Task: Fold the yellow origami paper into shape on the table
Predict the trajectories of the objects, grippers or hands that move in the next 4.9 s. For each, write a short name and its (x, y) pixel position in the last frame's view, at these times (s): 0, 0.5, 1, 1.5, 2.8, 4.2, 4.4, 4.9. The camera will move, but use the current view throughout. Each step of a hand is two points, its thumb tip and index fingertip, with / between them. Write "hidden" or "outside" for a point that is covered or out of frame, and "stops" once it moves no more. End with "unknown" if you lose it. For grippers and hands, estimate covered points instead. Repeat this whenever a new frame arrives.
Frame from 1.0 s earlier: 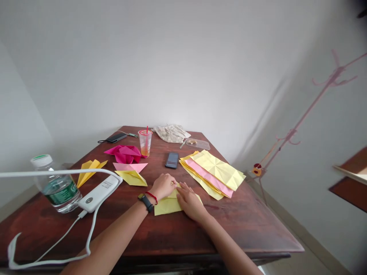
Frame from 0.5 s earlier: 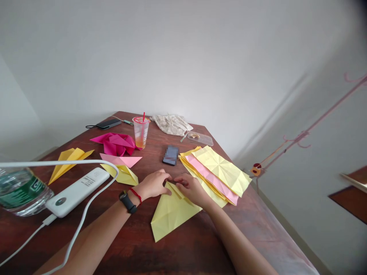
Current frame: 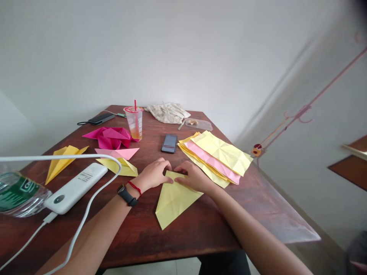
folded pale yellow origami paper: (175, 199) (178, 198) (174, 190) (174, 181) (173, 155) (178, 160) stops
left hand: (172, 182)/(171, 172) (173, 183)/(170, 172) (170, 172)/(166, 168) (174, 164)/(172, 159) (167, 155)/(165, 151) (171, 163)/(171, 161) (172, 164)/(174, 161) (173, 165)/(175, 163)
right hand: (176, 180)/(174, 172) (177, 174)/(176, 166) (178, 169)/(180, 161) (183, 165)/(181, 163) (180, 164)/(175, 164) (181, 166)/(179, 163) (181, 165)/(181, 159) (181, 164)/(183, 157)

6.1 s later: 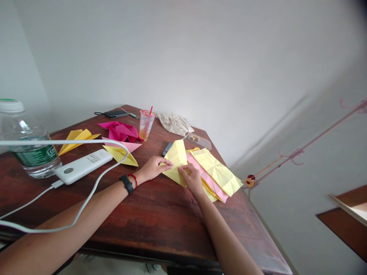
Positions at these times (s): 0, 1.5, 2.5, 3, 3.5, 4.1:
left hand: (173, 168)/(174, 168) (172, 171)/(174, 169) (173, 168)/(173, 167) (174, 169)/(175, 165) (174, 171)/(175, 166) (173, 168)/(172, 154)

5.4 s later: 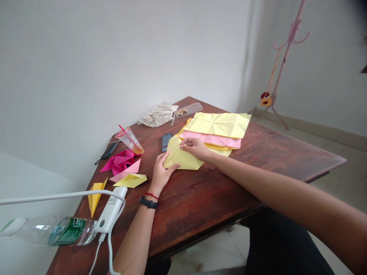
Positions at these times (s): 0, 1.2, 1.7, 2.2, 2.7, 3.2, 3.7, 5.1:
left hand: (179, 164)/(170, 151) (171, 159)/(167, 155) (170, 159)/(165, 151) (174, 162)/(172, 155) (171, 162)/(171, 158) (173, 163)/(173, 161) stops
right hand: (180, 148)/(182, 147) (180, 140)/(183, 144) (177, 147)/(176, 152) (177, 153)/(174, 152) (177, 161)/(175, 158) (176, 154)/(175, 157) (179, 147)/(175, 154) (180, 148)/(176, 153)

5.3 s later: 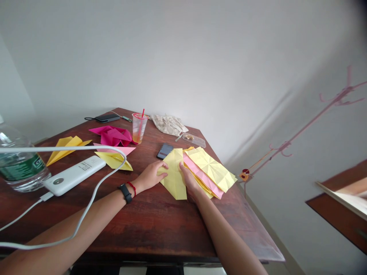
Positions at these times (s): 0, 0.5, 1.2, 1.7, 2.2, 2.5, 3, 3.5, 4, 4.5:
folded pale yellow origami paper: (173, 173) (174, 173) (172, 172) (174, 167) stops
left hand: (166, 174)/(168, 170) (168, 176)/(168, 157) (167, 165)/(168, 160) (168, 166)/(166, 153) (166, 165)/(166, 164) (167, 168)/(168, 163) (167, 169)/(168, 162) (166, 169)/(168, 161) (167, 170)/(168, 162) (167, 171)/(169, 164)
right hand: (180, 164)/(172, 166) (181, 163)/(172, 165) (176, 165)/(172, 167) (173, 173)/(170, 166) stops

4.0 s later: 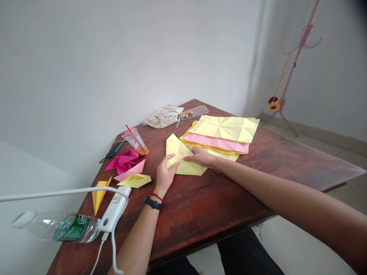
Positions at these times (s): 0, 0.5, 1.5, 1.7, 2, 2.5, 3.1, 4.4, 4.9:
folded pale yellow origami paper: (181, 157) (182, 157) (184, 159) (183, 159) (183, 159) (169, 152) (171, 151) (178, 154) (176, 154)
right hand: (182, 160)/(179, 158) (182, 160)/(180, 159) (184, 147)/(180, 149) (184, 147)/(180, 149) (184, 147)/(180, 149) (180, 154)/(179, 157) (182, 157)/(181, 153) (188, 143)/(187, 147) (181, 157)/(182, 157)

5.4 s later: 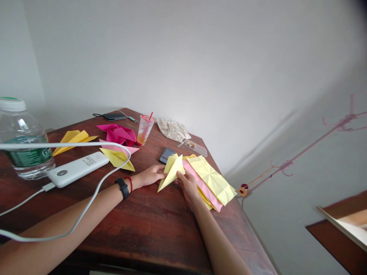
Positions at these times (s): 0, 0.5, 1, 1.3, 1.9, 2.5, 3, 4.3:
left hand: (172, 176)/(175, 174) (172, 180)/(174, 173) (173, 181)/(174, 169) (170, 175)/(172, 157) (172, 175)/(171, 176) (175, 179)/(177, 178) (173, 175)/(177, 167) (173, 180)/(175, 172)
right hand: (177, 172)/(177, 172) (173, 176)/(173, 173) (170, 180)/(169, 175) (169, 183)/(168, 172) (171, 183)/(169, 173) (173, 175)/(171, 174) (173, 174)/(173, 174) (175, 175)/(175, 176)

